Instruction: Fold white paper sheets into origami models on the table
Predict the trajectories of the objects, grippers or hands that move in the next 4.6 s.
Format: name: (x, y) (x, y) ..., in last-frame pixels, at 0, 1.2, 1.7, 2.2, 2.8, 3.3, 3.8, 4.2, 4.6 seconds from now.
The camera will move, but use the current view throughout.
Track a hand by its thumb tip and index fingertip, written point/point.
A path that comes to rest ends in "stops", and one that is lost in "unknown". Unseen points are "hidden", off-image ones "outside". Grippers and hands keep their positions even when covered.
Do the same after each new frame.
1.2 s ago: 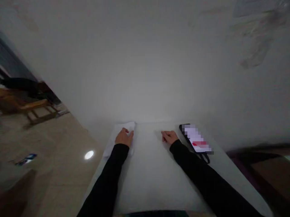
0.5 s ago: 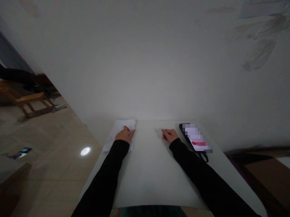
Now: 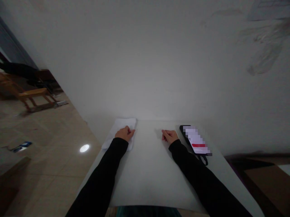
white paper sheet: (120, 133) (119, 134) (115, 126) (151, 138) (152, 138) (152, 150) (157, 143) (155, 138) (157, 132)
left hand: (134, 130)/(130, 133) (132, 130)/(128, 129) (118, 121)/(118, 125) (140, 129)/(141, 130) (150, 133)/(146, 125) (147, 130)/(145, 129) (151, 135)/(149, 130) (151, 133)/(150, 132) (153, 138)/(149, 129)
right hand: (162, 130)/(163, 139) (162, 130)/(163, 139) (162, 130)/(163, 139) (164, 132)/(159, 134) (159, 138)/(160, 141) (158, 145)/(159, 146) (165, 132)/(165, 137) (162, 134)/(162, 133) (164, 133)/(163, 134)

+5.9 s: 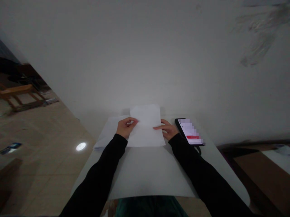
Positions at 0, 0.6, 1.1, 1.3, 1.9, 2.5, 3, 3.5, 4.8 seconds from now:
white paper sheet: (146, 126) (150, 121) (151, 131) (150, 137) (153, 144) (153, 145) (154, 144) (154, 146) (155, 147)
left hand: (137, 122)/(137, 122) (144, 127)/(144, 125) (146, 125)/(142, 116) (147, 128)/(146, 126) (153, 131)/(151, 129) (155, 130)/(153, 130) (155, 130)/(152, 131) (152, 131)/(150, 130) (150, 131)/(149, 127)
right hand: (158, 133)/(155, 129) (161, 126)/(159, 126) (158, 127)/(157, 127) (156, 129)/(156, 129) (158, 128)/(159, 129) (159, 127)/(161, 130) (160, 126)/(163, 131) (158, 127)/(158, 129) (156, 130)/(158, 132)

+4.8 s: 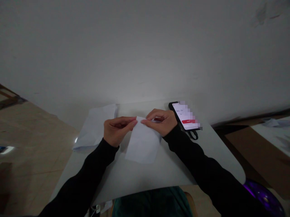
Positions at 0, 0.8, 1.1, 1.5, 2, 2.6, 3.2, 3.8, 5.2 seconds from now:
white paper sheet: (144, 142) (144, 142) (143, 143) (143, 150) (144, 150) (143, 128) (143, 142) (136, 128) (129, 118)
left hand: (137, 123)/(135, 118) (140, 124)/(137, 118) (140, 124)/(137, 120) (144, 130)/(142, 125) (144, 129)/(142, 125) (138, 121)/(135, 115) (143, 129)/(141, 127) (133, 119)/(127, 124) (132, 119)/(121, 111)
right hand: (143, 122)/(147, 124) (145, 120)/(149, 123) (144, 120)/(148, 122) (143, 128)/(145, 129) (144, 130)/(145, 128) (153, 110)/(153, 109) (143, 121)/(144, 122) (141, 120)/(143, 118) (136, 125)/(137, 134)

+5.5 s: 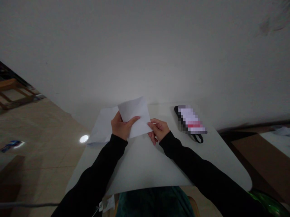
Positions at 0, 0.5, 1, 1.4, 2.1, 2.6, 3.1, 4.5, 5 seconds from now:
white paper sheet: (135, 116) (140, 119) (141, 115) (143, 115) (146, 126) (145, 134) (143, 129) (155, 131) (157, 131)
left hand: (139, 117)/(130, 112) (142, 120)/(138, 119) (147, 127)/(144, 125) (147, 128)/(143, 129) (144, 122)/(145, 119) (146, 124)/(144, 123) (145, 126)/(145, 122) (146, 124)/(145, 123) (146, 126)/(145, 124)
right hand: (148, 123)/(147, 127) (153, 126)/(143, 123) (155, 122)/(148, 122) (153, 126)/(150, 128) (154, 120)/(155, 124) (152, 132)/(151, 130) (154, 124)/(153, 126) (159, 118)/(159, 123) (159, 120)/(160, 125)

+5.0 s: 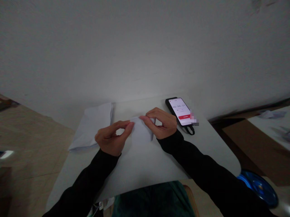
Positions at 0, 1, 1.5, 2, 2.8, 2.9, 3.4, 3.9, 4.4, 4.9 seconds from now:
white paper sheet: (143, 130) (138, 128) (141, 134) (142, 135) (132, 126) (130, 125) (133, 121) (140, 130) (131, 132) (138, 139)
left hand: (131, 125)/(130, 124) (127, 119)/(125, 117) (130, 120)/(130, 123) (136, 123)/(136, 120) (124, 115)/(124, 115) (122, 114)/(121, 114) (121, 114)/(123, 111) (131, 120)/(133, 121) (126, 118)/(127, 121) (134, 124)/(137, 125)
right hand: (142, 117)/(145, 123) (142, 114)/(143, 112) (143, 114)/(141, 116) (143, 118)/(138, 119) (136, 121)/(137, 128) (135, 123)/(137, 130) (141, 117)/(140, 121) (139, 118)/(140, 122) (134, 130)/(136, 136) (135, 124)/(136, 127)

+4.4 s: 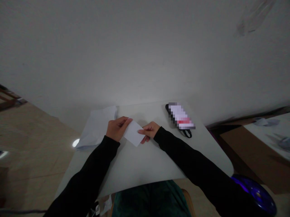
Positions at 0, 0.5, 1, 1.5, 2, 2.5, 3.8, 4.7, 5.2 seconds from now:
white paper sheet: (134, 133) (140, 140) (136, 127) (141, 123) (142, 122) (144, 123) (144, 148) (141, 147) (140, 146)
left hand: (131, 120)/(131, 123) (138, 126)/(139, 127) (128, 118)/(130, 122) (131, 119)/(133, 116) (134, 121)/(136, 116) (136, 124)/(136, 116) (130, 152)/(141, 146) (139, 163)/(139, 167) (139, 160)/(141, 159)
right hand: (137, 131)/(139, 137) (139, 125)/(139, 129) (143, 121)/(141, 124) (149, 115)/(149, 117) (150, 114)/(150, 116) (150, 114)/(150, 116) (154, 150)/(150, 149) (152, 155)/(154, 157) (150, 149)/(154, 155)

